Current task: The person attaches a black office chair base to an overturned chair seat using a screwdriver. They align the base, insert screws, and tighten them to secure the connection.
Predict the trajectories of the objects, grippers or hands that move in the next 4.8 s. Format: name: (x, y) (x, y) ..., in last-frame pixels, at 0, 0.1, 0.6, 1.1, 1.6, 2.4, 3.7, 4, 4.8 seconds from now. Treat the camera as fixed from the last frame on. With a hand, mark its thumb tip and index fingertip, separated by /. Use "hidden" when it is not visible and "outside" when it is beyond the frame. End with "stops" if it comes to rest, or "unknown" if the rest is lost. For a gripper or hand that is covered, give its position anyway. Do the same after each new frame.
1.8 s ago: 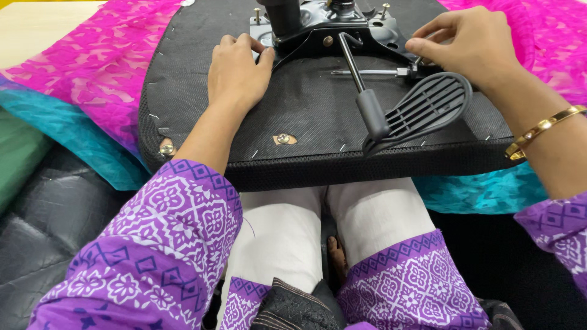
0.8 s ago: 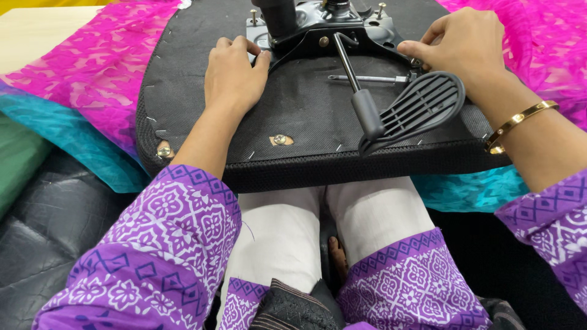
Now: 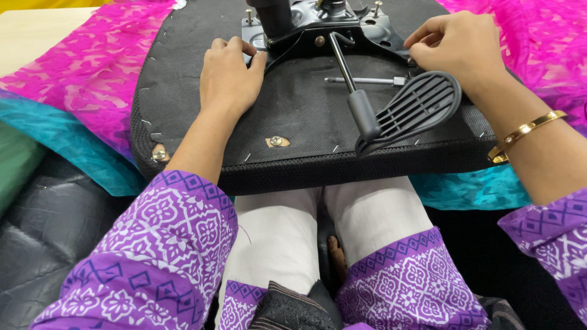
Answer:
right hand: (416, 47)/(411, 41) (415, 49)/(413, 43) (414, 51)/(419, 47) (407, 54)/(424, 51) (405, 53)/(424, 51) (412, 52)/(421, 47) (410, 54)/(417, 47) (408, 47)/(428, 46) (409, 46)/(429, 50)

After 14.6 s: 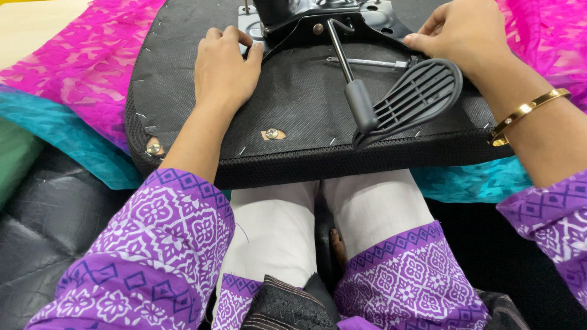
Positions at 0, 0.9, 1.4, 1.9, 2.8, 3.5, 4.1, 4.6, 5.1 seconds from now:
black-handled screwdriver: (405, 65) (405, 65) (405, 65) (405, 65) (405, 65) (405, 65) (405, 65) (508, 49) outside
silver screw: (413, 50) (411, 49) (413, 47) (413, 47) (413, 50) (410, 51) (417, 64) stops
left hand: (258, 46)/(245, 43) (256, 44)/(243, 43) (258, 44)/(244, 42) (257, 43)/(243, 41) (257, 44)/(242, 41) (245, 31)/(237, 29) (453, 16)/(445, 11) (410, 62)/(409, 53) (405, 57)/(415, 52)
right hand: (408, 44)/(428, 38) (407, 44)/(424, 37) (407, 44)/(428, 42) (408, 42)/(430, 40) (406, 45)/(431, 43) (408, 44)/(416, 37) (429, 102)/(433, 76) (559, 46)/(583, 9) outside

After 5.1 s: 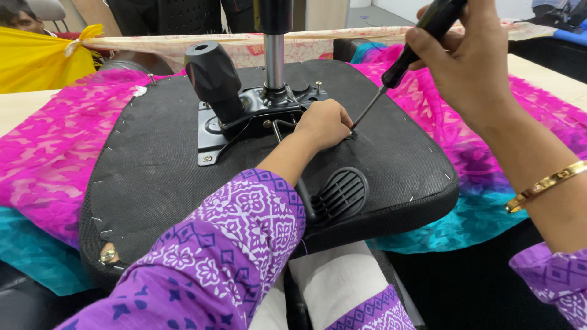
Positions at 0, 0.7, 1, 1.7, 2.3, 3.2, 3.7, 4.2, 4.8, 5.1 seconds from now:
black-handled screwdriver: (394, 75) (376, 72) (364, 68) (368, 63) (359, 67) (363, 62) (364, 66) (363, 67) (359, 63) (366, 63)
left hand: (342, 132)/(350, 127) (345, 135)/(349, 125) (355, 130)/(348, 126) (364, 112)/(355, 110) (361, 110)/(356, 108) (360, 115)/(357, 109) (360, 119)/(360, 111) (358, 110)/(358, 114) stops
right hand: (413, 34)/outside (377, 36)/outside (346, 22)/outside (343, 73)/(370, 58) (336, 73)/(354, 51) (344, 69)/(355, 44) (365, 63)/(351, 52) (365, 64)/(355, 52) (348, 59)/(347, 46) (345, 58)/(351, 45)

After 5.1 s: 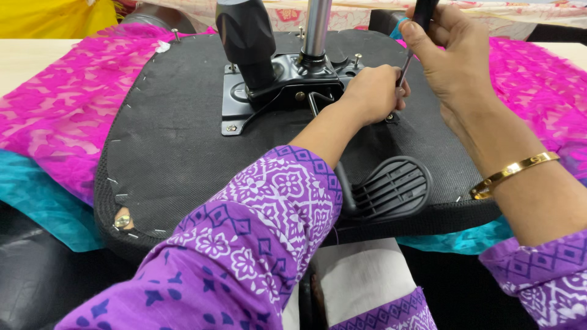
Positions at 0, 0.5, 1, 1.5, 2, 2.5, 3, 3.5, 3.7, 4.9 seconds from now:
black-handled screwdriver: (415, 39) (408, 42) (412, 37) (416, 41) (414, 43) (403, 41) (411, 42) (412, 43) (409, 44) (426, 45)
right hand: (402, 27)/(409, 12) (412, 39)/(403, 22) (395, 40)/(420, 21) (408, 32)/(408, 15) (403, 41)/(420, 18) (394, 42)/(403, 13) (395, 36)/(425, 18) (407, 34)/(418, 7) (397, 41)/(421, 22) (408, 35)/(430, 22)

